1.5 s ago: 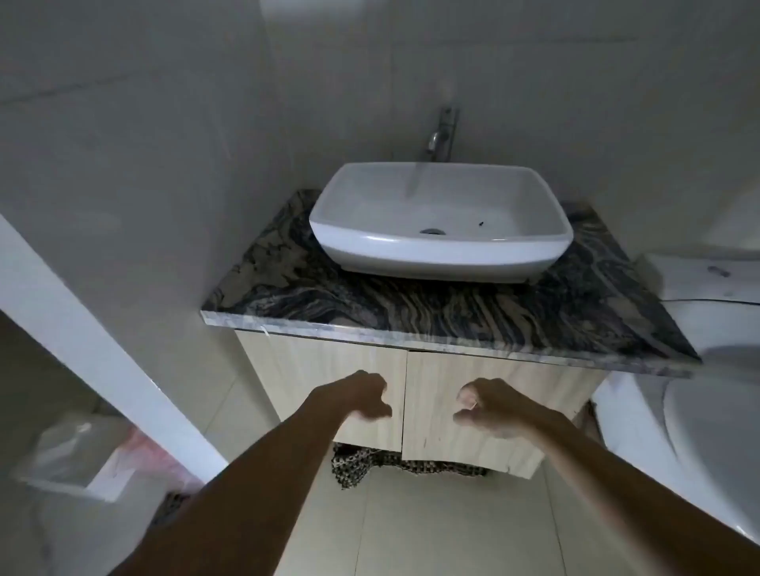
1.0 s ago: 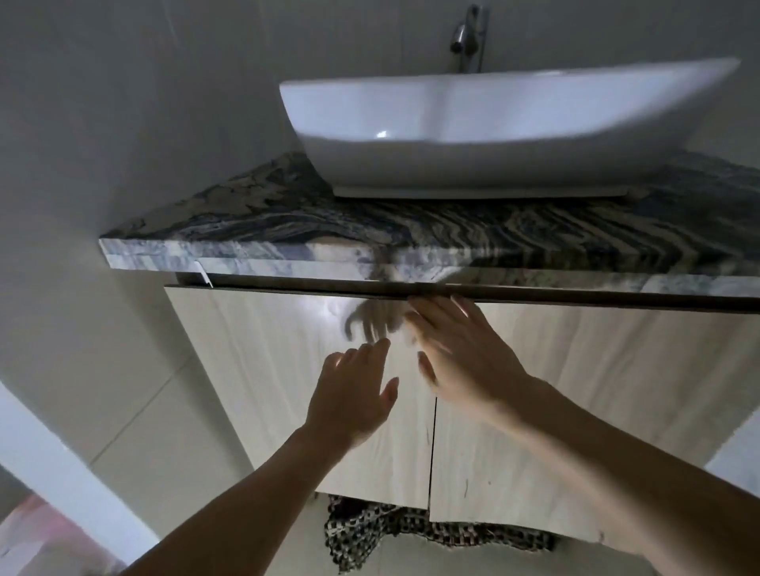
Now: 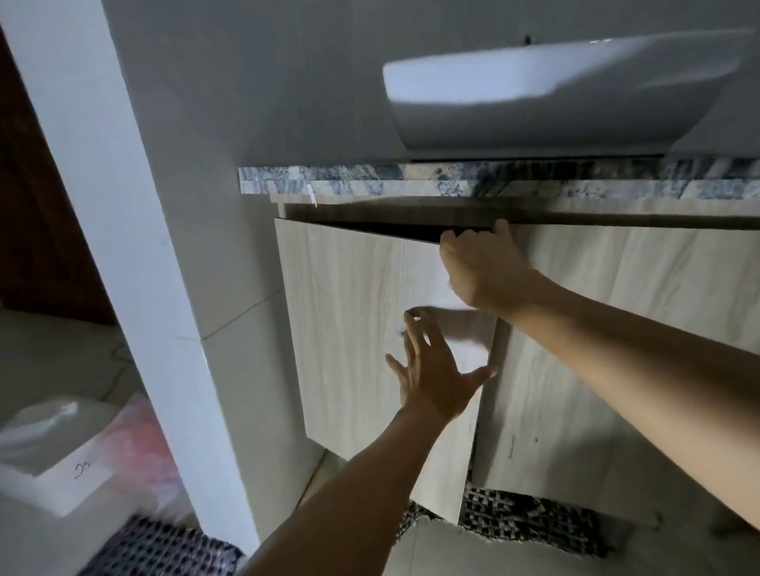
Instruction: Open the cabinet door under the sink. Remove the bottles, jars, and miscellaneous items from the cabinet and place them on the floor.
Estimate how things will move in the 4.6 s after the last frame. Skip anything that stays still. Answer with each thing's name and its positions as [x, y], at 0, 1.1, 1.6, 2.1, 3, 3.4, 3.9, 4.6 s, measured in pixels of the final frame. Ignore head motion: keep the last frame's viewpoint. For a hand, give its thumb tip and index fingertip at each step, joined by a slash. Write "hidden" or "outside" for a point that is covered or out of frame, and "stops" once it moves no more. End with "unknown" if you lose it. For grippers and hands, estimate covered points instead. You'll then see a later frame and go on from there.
light wood cabinet door: [380, 350] [222, 428] [265, 331] [265, 331] [265, 331] [265, 331] hidden hidden
light wood cabinet door: [623, 368] [623, 368] [623, 368] [625, 374] [621, 386] [660, 460] outside outside
left hand: [495, 364]/[422, 307] [146, 451]/[134, 428] [160, 338]/[42, 275] [448, 341]/[423, 288] [538, 340]/[527, 342] [618, 470]/[597, 451] outside outside
right hand: [459, 258]/[456, 261] [75, 381]/[97, 317] [278, 375]/[268, 302] [550, 276]/[554, 226] [578, 279]/[580, 223] [685, 258]/[696, 275] outside outside

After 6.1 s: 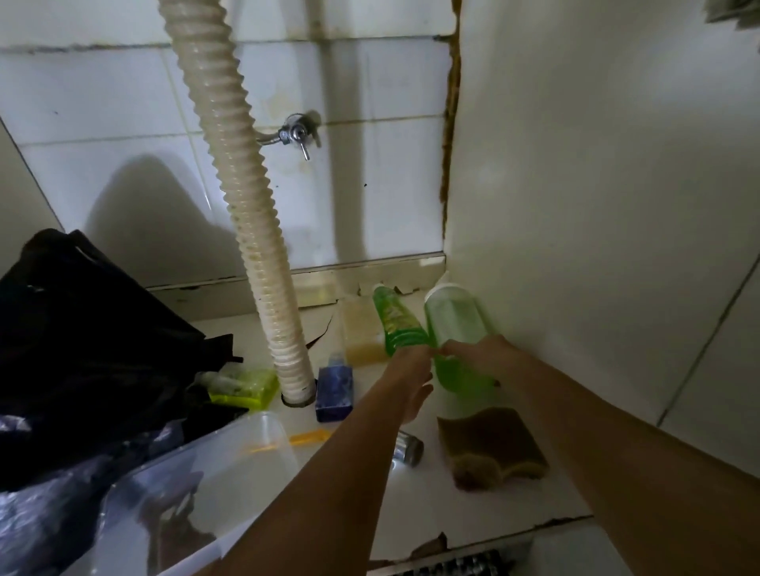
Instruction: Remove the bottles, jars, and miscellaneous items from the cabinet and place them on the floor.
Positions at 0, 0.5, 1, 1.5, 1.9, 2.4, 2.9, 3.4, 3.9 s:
large pump bottle of green soap: [458, 333] [462, 349] [425, 503] outside outside outside outside outside outside
left hand: [438, 355]/[442, 351] [447, 331]/[442, 339] [439, 493]/[438, 460] outside outside outside outside outside [379, 385]/[367, 367]
right hand: [436, 344]/[476, 352] [465, 341]/[484, 357] [455, 479]/[454, 448] outside outside outside outside [568, 552]/[537, 544] [417, 367]/[421, 365]

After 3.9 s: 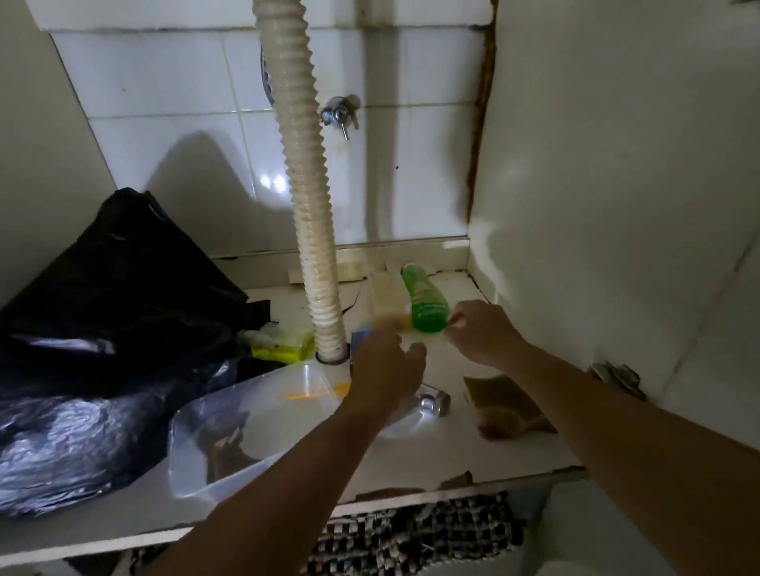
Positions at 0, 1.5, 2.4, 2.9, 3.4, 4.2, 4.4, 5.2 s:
slim green bottle with white cap: [424, 299] [450, 299] [475, 486] outside outside outside stops
pale yellow pump bottle: [386, 299] [385, 296] outside outside outside outside stops
left hand: [413, 337]/[401, 323] [365, 290]/[376, 282] outside/[357, 562] outside outside outside outside [279, 336]/[283, 312]
right hand: [445, 328]/[448, 327] [443, 346]/[439, 325] [442, 553]/[440, 487] outside outside outside outside [341, 349]/[368, 337]

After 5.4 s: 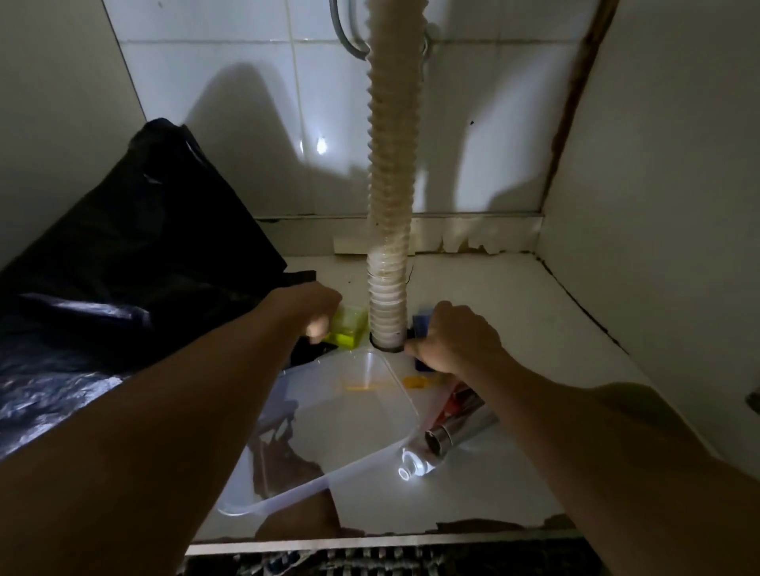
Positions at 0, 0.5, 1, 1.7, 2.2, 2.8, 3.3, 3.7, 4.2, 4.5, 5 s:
small lime-yellow pump bottle: [344, 327] [346, 302] [430, 404] outside outside outside outside stops
small dark blue bottle: [423, 336] [489, 320] [530, 370] outside outside outside stops
clear plastic container: [323, 428] [323, 428] [323, 428] [323, 428] [323, 428] [323, 428] [323, 428] [321, 427] [316, 427] [287, 484] outside
worn brown sponge: [629, 410] [629, 410] [629, 410] [629, 410] [629, 410] [629, 410] [629, 410] [593, 419] [560, 400] [591, 390] outside
left hand: [312, 332]/[333, 302] [321, 299]/[337, 260] [394, 391]/[431, 307] outside outside outside [326, 496]/[314, 453] [342, 483]/[334, 428] [320, 467]/[323, 473] [277, 548]/[307, 564] outside
right hand: [403, 336]/[432, 325] [484, 294]/[494, 321] [512, 396]/[536, 355] outside outside outside [545, 483]/[523, 463] [602, 413]/[607, 396] [545, 394]/[576, 383] [578, 378]/[620, 407] outside

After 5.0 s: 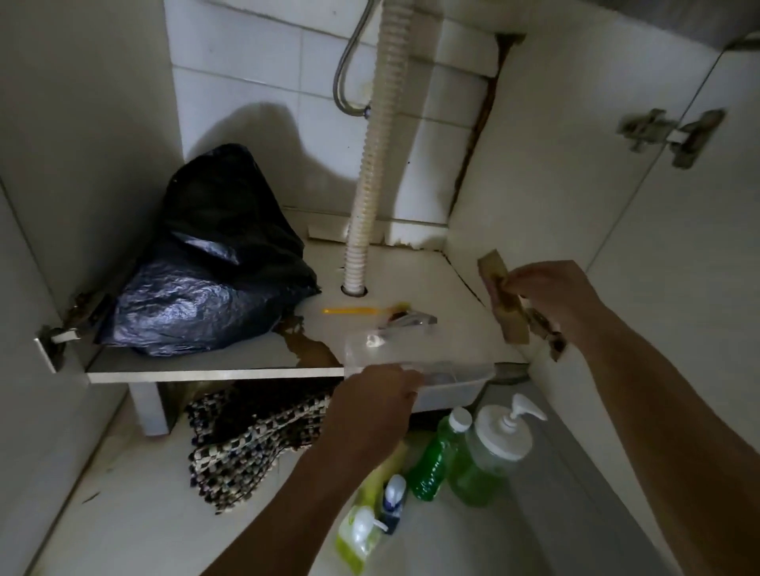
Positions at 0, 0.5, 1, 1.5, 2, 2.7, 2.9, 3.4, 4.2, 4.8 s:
clear plastic container: [422, 374] [494, 547] outside outside outside stops
worn brown sponge: [503, 297] [475, 430] [517, 531] [508, 559] stops
chrome sprayer head: [410, 321] [410, 321] [410, 321] [410, 321] [410, 321] [395, 323] [401, 325] [427, 328] [461, 337] outside
orange toothbrush: [366, 310] [366, 310] [366, 310] [366, 310] [366, 310] [366, 310] [366, 310] [387, 310] [368, 359] outside
red and white toothpaste tube: [385, 329] [385, 329] [385, 329] [385, 329] [385, 329] [385, 329] [385, 329] [387, 320] [383, 333] outside
left hand: [409, 380]/[425, 373] [491, 551]/[500, 545] outside outside [416, 476]/[412, 482] [393, 338]/[369, 328] [383, 338]/[366, 331] [376, 330]/[367, 322] [365, 352]/[354, 354] outside
right hand: [498, 281]/[501, 278] [466, 415]/[466, 413] [504, 519]/[497, 508] [500, 529]/[496, 527] [472, 447]/[466, 462] [414, 317]/[401, 315] [418, 320]/[412, 314] [432, 329]/[438, 320] [448, 330]/[467, 341] outside

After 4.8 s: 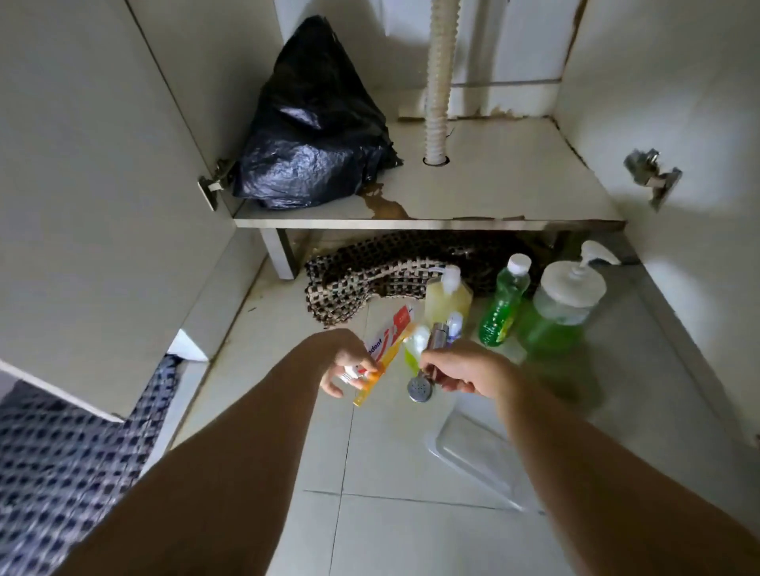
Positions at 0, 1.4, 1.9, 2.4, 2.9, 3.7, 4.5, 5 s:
chrome sprayer head: [429, 362] [485, 407] [480, 394] stops
orange toothbrush: [384, 363] [453, 444] [455, 448] [455, 448] hidden hidden hidden hidden
red and white toothpaste tube: [380, 344] [455, 415] [456, 408] [436, 385] stops
black plastic bag: [311, 125] [311, 125] [311, 125] [311, 125] [309, 128] [318, 161] [290, 181] [277, 245]
left hand: [379, 375]/[376, 374] [443, 454]/[434, 439] [432, 438]/[426, 428] [358, 373]/[348, 378] [293, 146]/[240, 147] [283, 182]/[280, 179] [256, 204]/[252, 202] [233, 278]/[226, 276]
right hand: [422, 367]/[431, 374] [489, 406]/[492, 403] [486, 378]/[496, 376] [449, 297]/[449, 311] [326, 136]/[357, 101] [313, 218]/[315, 211] [354, 153]/[347, 149] [296, 247]/[294, 247]

